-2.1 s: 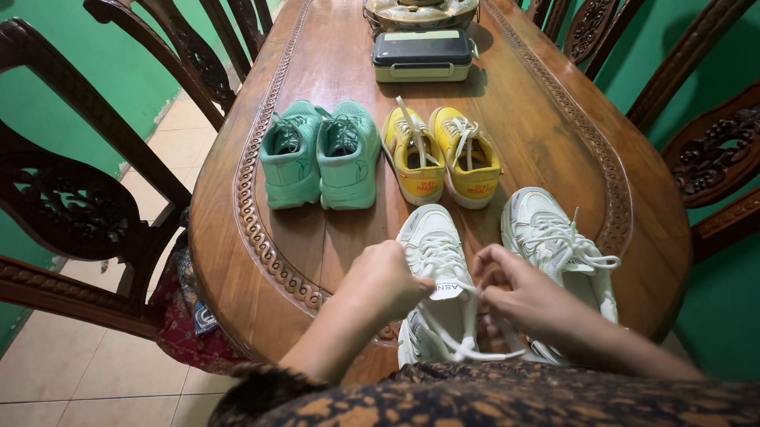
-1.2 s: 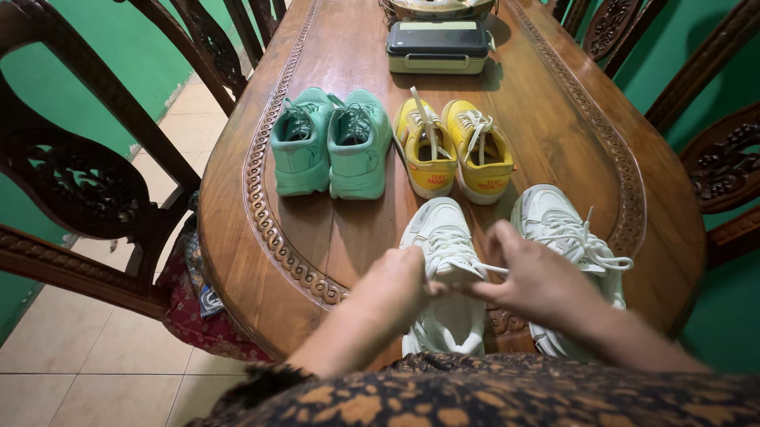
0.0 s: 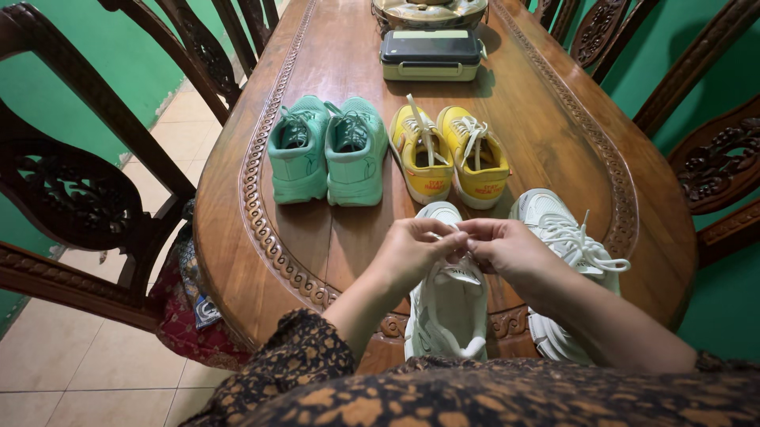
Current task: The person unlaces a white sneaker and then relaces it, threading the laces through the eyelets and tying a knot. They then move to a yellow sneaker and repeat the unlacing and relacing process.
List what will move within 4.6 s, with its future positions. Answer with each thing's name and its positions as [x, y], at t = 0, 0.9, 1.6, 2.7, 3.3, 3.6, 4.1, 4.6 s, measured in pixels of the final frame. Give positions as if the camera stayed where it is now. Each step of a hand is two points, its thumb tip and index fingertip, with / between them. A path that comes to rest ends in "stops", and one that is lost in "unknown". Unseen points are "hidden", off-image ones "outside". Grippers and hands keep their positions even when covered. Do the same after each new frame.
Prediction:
white sneaker: [446, 285] [447, 285] [444, 287] [442, 283] [444, 280] [453, 282] [575, 194] [557, 162]
white sneaker: [568, 268] [568, 268] [568, 268] [568, 268] [521, 279] [517, 272] [659, 205] [623, 168]
left hand: [460, 236]/[460, 242] [461, 248]/[445, 245] [448, 232]/[437, 242] [435, 293]/[399, 269] [445, 300]/[431, 306] [451, 273]/[434, 264] [393, 254]/[397, 255] [431, 214]/[429, 186]
right hand: [464, 243]/[450, 237] [459, 232]/[462, 238] [447, 263]/[449, 260] [552, 279]/[591, 298] [480, 313]/[523, 323] [506, 305]/[515, 303] [644, 194]/[650, 191] [611, 158]/[625, 156]

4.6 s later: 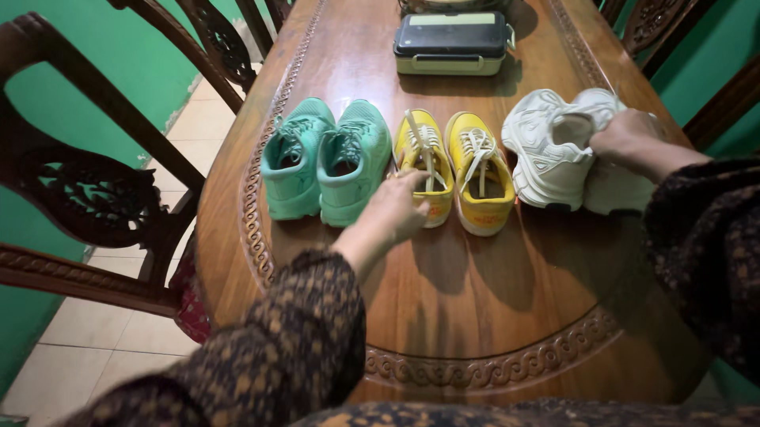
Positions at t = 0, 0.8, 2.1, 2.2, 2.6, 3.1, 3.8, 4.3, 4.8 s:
white sneaker: [549, 148] [526, 125] stops
white sneaker: [613, 152] [599, 113] stops
yellow sneaker with white laces: [479, 172] [483, 189] [469, 237] [472, 246] [474, 264] [476, 253] [477, 260] [471, 257] [466, 261]
left hand: [426, 202]/[424, 174] [425, 230]/[408, 179] [433, 184]/[435, 192] [405, 169]/[415, 173] [444, 239]/[443, 234] [482, 236]/[464, 225] [463, 223]/[468, 218] [449, 227]/[452, 214] [438, 220]/[440, 205]
right hand: [602, 143]/[615, 141] [492, 245]/[495, 232] [724, 20]/[719, 48] [685, 80]/[670, 100] [499, 237]/[495, 235] [490, 219]/[492, 220] [497, 231]/[490, 224] [505, 222]/[492, 206] [532, 219]/[517, 188]

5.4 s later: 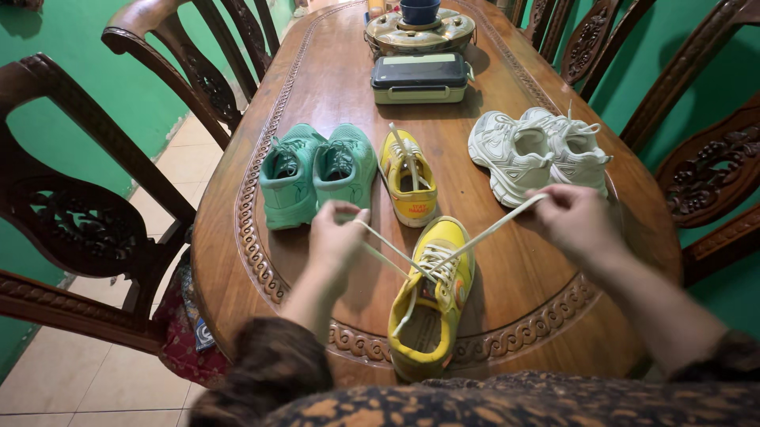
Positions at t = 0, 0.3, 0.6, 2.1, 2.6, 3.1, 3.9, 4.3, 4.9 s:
yellow sneaker with white laces: [432, 298] [430, 298] [429, 296] [459, 296] [447, 295] [439, 291] [455, 290] [453, 289] [460, 288]
left hand: [369, 216]/[364, 212] [360, 207]/[337, 194] [360, 309]/[364, 318] [447, 282]/[435, 268] [432, 269]/[427, 278] [423, 249]/[414, 259] [402, 233]/[402, 244] [352, 218]/[350, 227] [446, 283]/[433, 285]
right hand: [535, 197]/[531, 205] [556, 211]/[555, 218] [528, 300]/[533, 308] [459, 260]/[461, 259] [478, 268]/[472, 253] [484, 227]/[484, 227] [531, 207]/[528, 229] [551, 221]/[573, 227] [491, 289]/[502, 289]

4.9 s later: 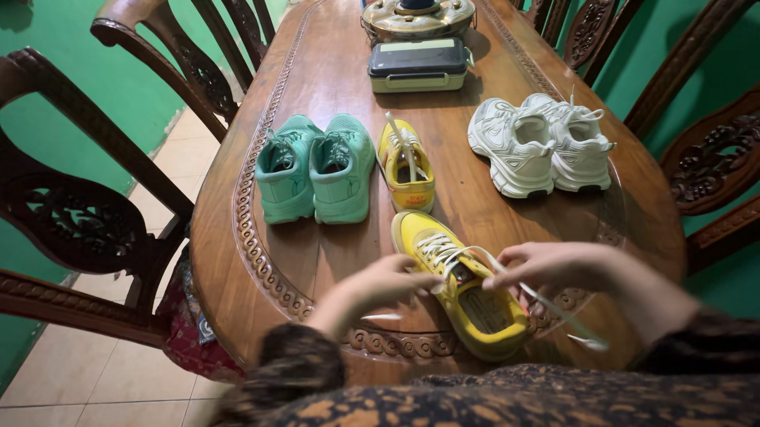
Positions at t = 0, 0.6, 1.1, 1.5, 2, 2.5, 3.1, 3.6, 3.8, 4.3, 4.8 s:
left hand: [446, 280]/[433, 281] [413, 249]/[415, 250] [443, 262]/[437, 261] [448, 265]/[443, 246] [439, 234]/[440, 212] [422, 234]/[417, 226] [410, 227]/[401, 222] [359, 212]/[345, 218] [339, 186]/[335, 198] [324, 231]/[315, 243] [472, 280]/[440, 236]
right hand: [492, 285]/[504, 284] [505, 246]/[499, 281] [461, 263]/[462, 260] [460, 254]/[462, 243] [480, 249]/[480, 243] [487, 237]/[482, 225] [500, 213]/[499, 225] [568, 239]/[553, 232] [568, 205]/[567, 205] [597, 203]/[604, 195] [489, 249]/[489, 261]

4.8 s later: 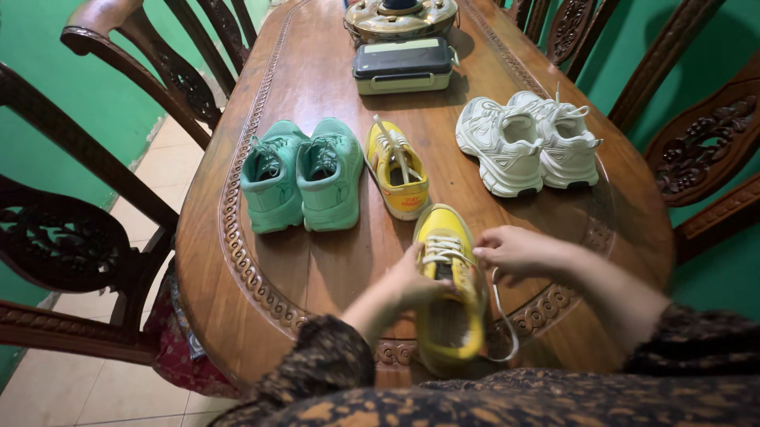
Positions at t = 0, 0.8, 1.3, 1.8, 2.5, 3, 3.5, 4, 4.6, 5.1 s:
yellow sneaker with white laces: [449, 288] [461, 292] [461, 293] [459, 286] [464, 289] [461, 289] [459, 289] [461, 288] stops
left hand: [461, 284]/[428, 240] [456, 269]/[442, 254] [437, 255]/[430, 250] [429, 248]/[424, 223] [420, 212]/[416, 211] [393, 183]/[397, 196] [347, 173]/[356, 192] [307, 191]/[286, 201] [439, 232]/[442, 230] [448, 242]/[443, 236]
right hand: [477, 252]/[478, 263] [458, 247]/[461, 243] [464, 250]/[462, 239] [476, 243]/[468, 236] [474, 218]/[483, 224] [524, 188]/[517, 194] [557, 181]/[543, 206] [591, 198]/[601, 208] [469, 236]/[464, 235] [458, 232]/[462, 229]

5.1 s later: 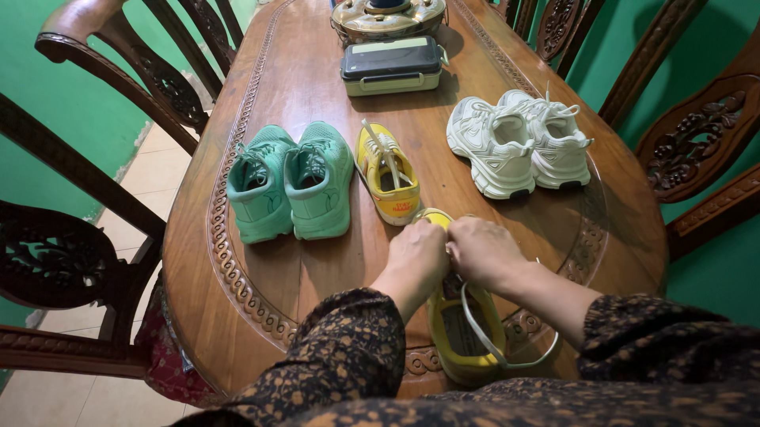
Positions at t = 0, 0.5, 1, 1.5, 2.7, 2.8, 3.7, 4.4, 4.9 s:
left hand: [440, 254]/[435, 248] [435, 262]/[438, 262] [442, 255]/[432, 258] [416, 242]/[411, 253] [348, 229]/[331, 226] [327, 231]/[324, 215] [281, 283]/[274, 239] [269, 290]/[267, 292] [517, 322]/[541, 314]
right hand: [449, 244]/[453, 241] [452, 245]/[451, 237] [453, 251]/[448, 221] [466, 239]/[462, 232] [509, 214]/[516, 222] [510, 224]/[526, 214] [620, 241]/[625, 235] [625, 210]/[628, 207] [641, 97]/[605, 103]

